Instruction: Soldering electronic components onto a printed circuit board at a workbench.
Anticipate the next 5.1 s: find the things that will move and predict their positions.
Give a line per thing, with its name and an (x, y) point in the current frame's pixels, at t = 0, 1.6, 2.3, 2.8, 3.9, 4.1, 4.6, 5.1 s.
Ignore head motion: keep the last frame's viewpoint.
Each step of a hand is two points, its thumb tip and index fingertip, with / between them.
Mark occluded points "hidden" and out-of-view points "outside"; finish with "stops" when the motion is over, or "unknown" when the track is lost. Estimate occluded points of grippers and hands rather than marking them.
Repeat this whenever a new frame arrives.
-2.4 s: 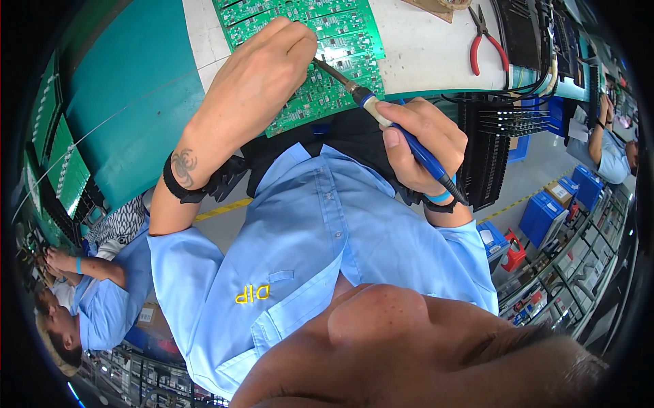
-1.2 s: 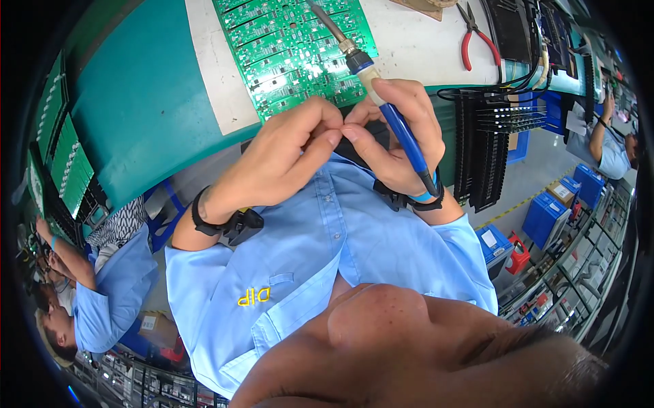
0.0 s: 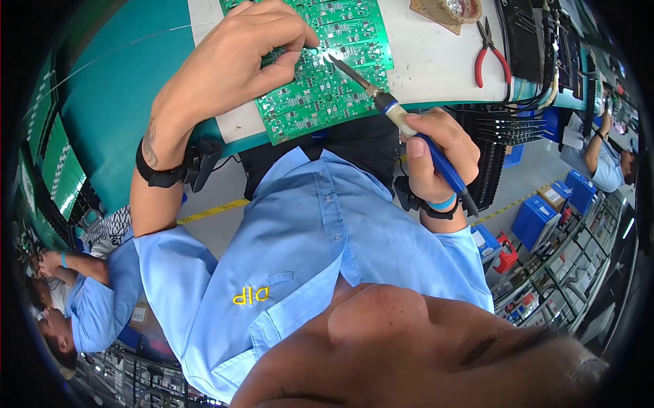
blue-handled soldering iron: (403, 121) hidden (385, 121) (391, 113) (391, 111) (418, 107) (450, 92) (402, 107)
thin solder wire: (128, 44) (128, 52) (129, 57) (126, 59) (128, 67) (126, 68) (125, 69) (133, 50)
left hand: (293, 54)/(293, 49) (302, 57)/(304, 48) (304, 61)/(307, 49) (302, 62)/(303, 49) (299, 58)/(303, 52) (298, 57)/(302, 52) (295, 50)/(291, 41) (288, 50)/(292, 43)

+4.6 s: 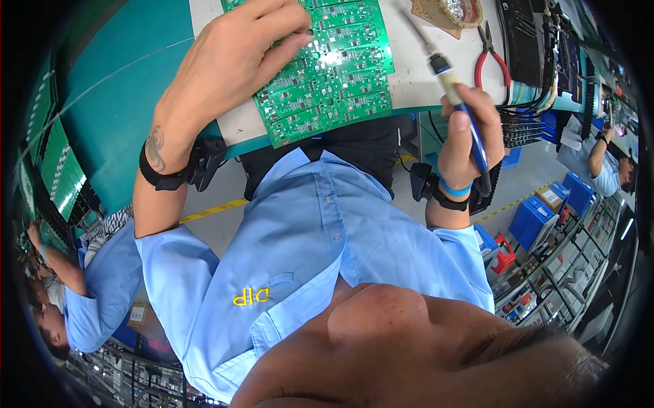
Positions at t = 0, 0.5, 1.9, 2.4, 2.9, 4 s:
blue-handled soldering iron: (454, 94) (407, 109) (393, 110) (393, 111) hidden (396, 111)
thin solder wire: (128, 64) (135, 46) (134, 64) stops
right hand: (459, 109)/(463, 81) (412, 120)/(415, 103) (397, 122)/(400, 104) (398, 124)/(400, 106) unknown

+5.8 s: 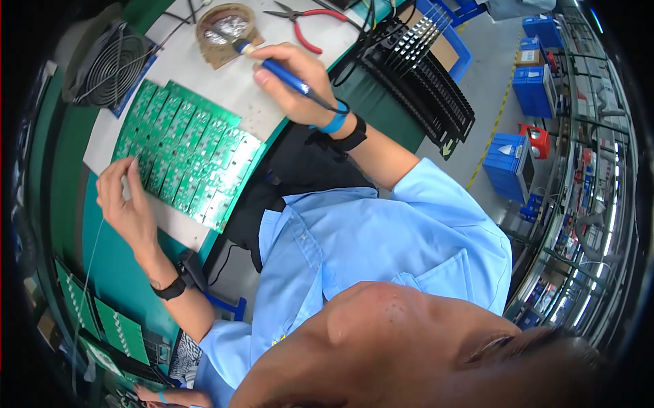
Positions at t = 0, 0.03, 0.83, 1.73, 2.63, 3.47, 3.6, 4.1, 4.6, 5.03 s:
blue-handled soldering iron: (268, 63) (266, 62) (274, 85) (242, 148) (237, 153) (237, 155) (237, 153) (237, 152) (237, 148) (235, 138)
thin solder wire: (94, 248) (92, 251) (89, 245) (97, 233) (99, 235) (99, 235) (99, 236) (103, 240) (99, 235) (103, 239)
left hand: (128, 167)/(125, 163) (131, 164)/(128, 160) (148, 154)/(145, 153) (171, 174)/(169, 170) (173, 174)/(172, 166) (176, 173)/(169, 173) (177, 173)/(169, 173) (177, 171)/(169, 173) (176, 171)/(168, 174) (171, 167)/(164, 168)
right hand: (254, 81)/(251, 60) (257, 78)/(255, 58) (276, 92)/(265, 78) (248, 147)/(238, 139) (243, 154)/(231, 146) (244, 156)/(232, 147) (245, 154)/(231, 146) (241, 150)/(232, 142) (246, 147)/(228, 141) (242, 141)/(227, 133)

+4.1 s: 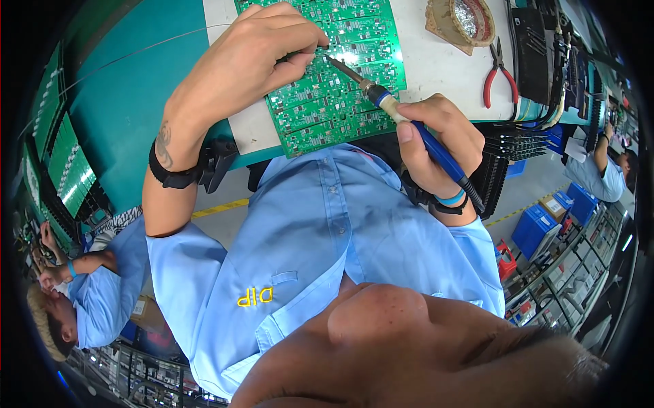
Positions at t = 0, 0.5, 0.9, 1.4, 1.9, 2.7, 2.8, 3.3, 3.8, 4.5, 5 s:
blue-handled soldering iron: (400, 115) (403, 114) (409, 105) (401, 98) (399, 100) (402, 102) (403, 102) (404, 103) (406, 103) (417, 93) (393, 90)
thin solder wire: (143, 46) (145, 36) (144, 45) (145, 38) (148, 48) (148, 46) (148, 47) (147, 38) (147, 39) (143, 23) (142, 39)
left hand: (307, 57)/(300, 51) (306, 56)/(299, 51) (304, 46)/(299, 42) (309, 44)/(305, 39) (310, 46)/(309, 38) (313, 46)/(313, 39) (313, 45)/(312, 38) (313, 46)/(313, 38) (314, 45)/(313, 38) (298, 27)/(290, 24) (299, 36)/(294, 31)
right hand: (403, 118)/(406, 105) (405, 118)/(409, 102) (408, 111)/(412, 95) (400, 106)/(403, 90) (397, 106)/(401, 91) unknown

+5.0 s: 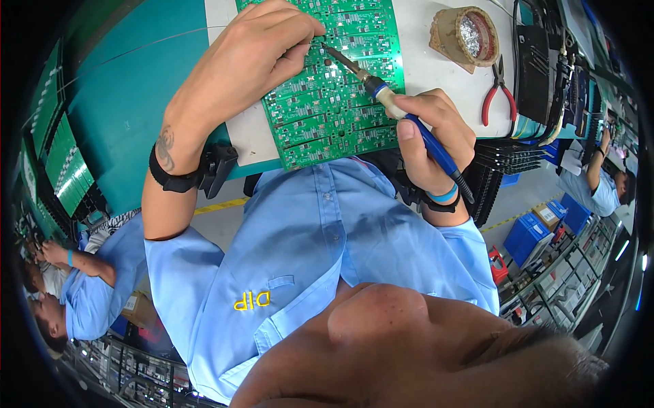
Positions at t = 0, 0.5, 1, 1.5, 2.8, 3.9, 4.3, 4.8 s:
blue-handled soldering iron: (395, 108) (393, 108) (392, 108) (392, 111) (410, 101) (398, 96) stops
thin solder wire: (145, 44) (147, 46) (148, 41) (148, 44) (145, 20) (150, 29) (150, 30) (152, 23)
left hand: (305, 48)/(300, 43) (305, 48)/(304, 40) (309, 51)/(311, 40) (334, 45)/(335, 31) (317, 17)/(307, 4) (305, 37)/(300, 34) (308, 37)/(308, 32) (313, 44)/(317, 29)
right hand: (397, 119)/(399, 98) (395, 120)/(396, 98) (393, 122)/(394, 99) (395, 124)/(395, 103) (415, 112)/(412, 88) (400, 108)/(401, 87) stops

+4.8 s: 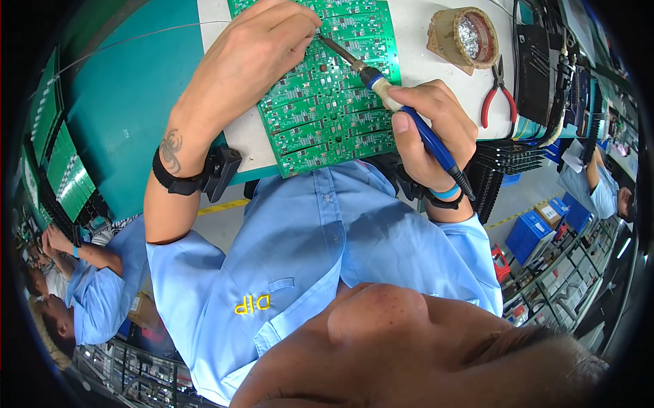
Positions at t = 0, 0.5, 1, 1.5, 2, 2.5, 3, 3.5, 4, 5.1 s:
blue-handled soldering iron: (391, 100) (402, 105) (412, 111) (483, 111) (413, 96) (390, 93) (387, 96) (386, 97) (386, 97) (397, 86)
thin solder wire: (143, 36) (137, 42) (138, 42) (109, 45) (186, 13) (182, 21) (150, 35) (150, 31) (150, 36) hidden
left hand: (307, 50)/(310, 35) (318, 47)/(314, 37) (296, 18)/(291, 9) outside (275, 25)/(272, 15) (287, 37)/(282, 33) (288, 38)/(283, 35) (290, 40)/(289, 35) (297, 38)/(298, 30) (288, 26)/(285, 17)

